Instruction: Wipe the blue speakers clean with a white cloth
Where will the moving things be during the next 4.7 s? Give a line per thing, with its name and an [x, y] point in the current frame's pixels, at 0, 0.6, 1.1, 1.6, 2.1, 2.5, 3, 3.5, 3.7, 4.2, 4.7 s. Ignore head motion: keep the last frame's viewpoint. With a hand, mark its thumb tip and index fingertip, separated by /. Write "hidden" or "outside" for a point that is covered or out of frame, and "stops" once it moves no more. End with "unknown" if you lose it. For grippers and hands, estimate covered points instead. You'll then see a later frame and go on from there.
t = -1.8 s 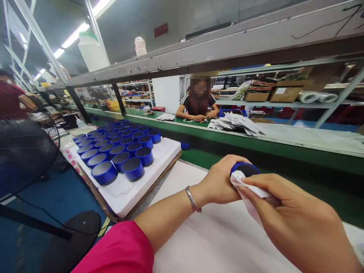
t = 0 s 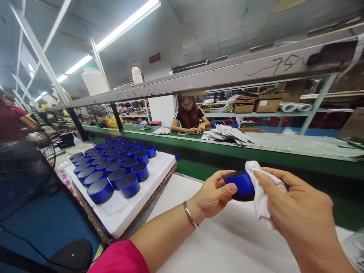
blue round speaker: [239, 186] [231, 183] [233, 181] [231, 178] [227, 182] [230, 186] [230, 188] [234, 187] [230, 184] stops
white cloth: [262, 190] [251, 193] [253, 189] [262, 188] [247, 191] [249, 191] [245, 189] [254, 187] [252, 187] [245, 183] [251, 193]
left hand: [243, 188]/[234, 173] [225, 172]/[234, 170] [225, 164]/[232, 167] [227, 172]/[232, 168] [236, 179]/[230, 168] [232, 177]/[238, 176] [228, 169]/[238, 181] [232, 165]/[240, 178] [231, 164]/[238, 175] [229, 162]/[225, 181] [230, 161]/[230, 177]
right hand: [251, 168]/[254, 173] [240, 173]/[243, 175] [243, 172]/[246, 172] [255, 171]/[257, 171] [243, 175]/[243, 175] [240, 173]/[244, 177] [241, 176]/[242, 177] [249, 174]/[247, 177] [249, 175]/[247, 178] [240, 177]/[238, 178] [240, 173]/[242, 178]

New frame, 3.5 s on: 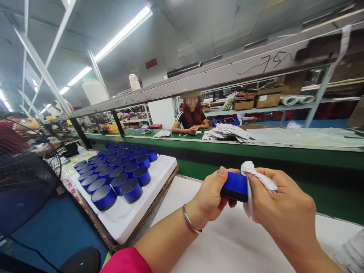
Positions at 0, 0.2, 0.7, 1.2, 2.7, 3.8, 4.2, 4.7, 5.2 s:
blue round speaker: [235, 187] [231, 183] [228, 184] [228, 183] [233, 189] stops
white cloth: [255, 185] [253, 185] [245, 182] [253, 191] [254, 202] stops
left hand: [230, 164]/[241, 176] [229, 163]/[240, 174] [228, 162]/[226, 181] [227, 160]/[231, 176] [236, 169]/[233, 185] stops
right hand: [249, 172]/[248, 175] [249, 173]/[247, 176] [240, 176]/[238, 177] [240, 171]/[244, 176] [241, 182]/[236, 174] [237, 175]/[229, 174] stops

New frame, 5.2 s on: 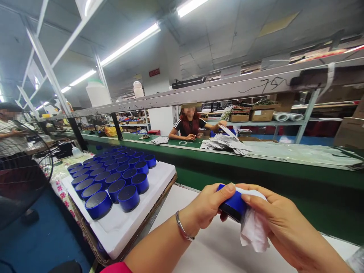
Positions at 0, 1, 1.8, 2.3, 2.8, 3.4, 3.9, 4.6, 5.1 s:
right hand: [238, 189]/[229, 188] [239, 188]/[232, 190] [239, 188]/[232, 192] [240, 189]/[234, 191] [240, 188]/[235, 192] [242, 189]/[235, 194] [239, 191]/[233, 191] [238, 192]/[235, 191] [238, 189]/[237, 189]

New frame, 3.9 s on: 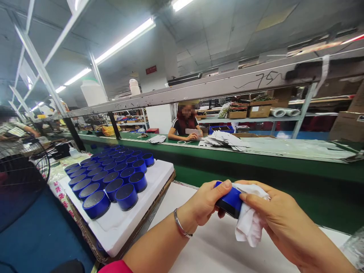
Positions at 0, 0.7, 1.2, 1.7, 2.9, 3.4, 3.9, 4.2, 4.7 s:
blue round speaker: [230, 199] [230, 200] [230, 200] [228, 196] [222, 191] [224, 192] [227, 195] [227, 193] [240, 206]
white cloth: [250, 213] [251, 214] [252, 214] [262, 199] [240, 200] [241, 197] [244, 197] [256, 195] [259, 185]
left hand: [234, 179]/[231, 196] [236, 180]/[230, 197] [235, 179]/[230, 197] [224, 169]/[231, 189] [221, 168]/[227, 178] [224, 169]/[231, 183] [228, 172]/[235, 190] [221, 164]/[235, 184] [229, 176]/[247, 191]
right hand: [234, 186]/[229, 187] [233, 187]/[232, 187] [233, 184]/[233, 184] [251, 174]/[249, 173] [237, 194]/[225, 186] [238, 187]/[233, 183] [234, 181]/[239, 183] [247, 178]/[255, 181] [249, 175]/[258, 181]

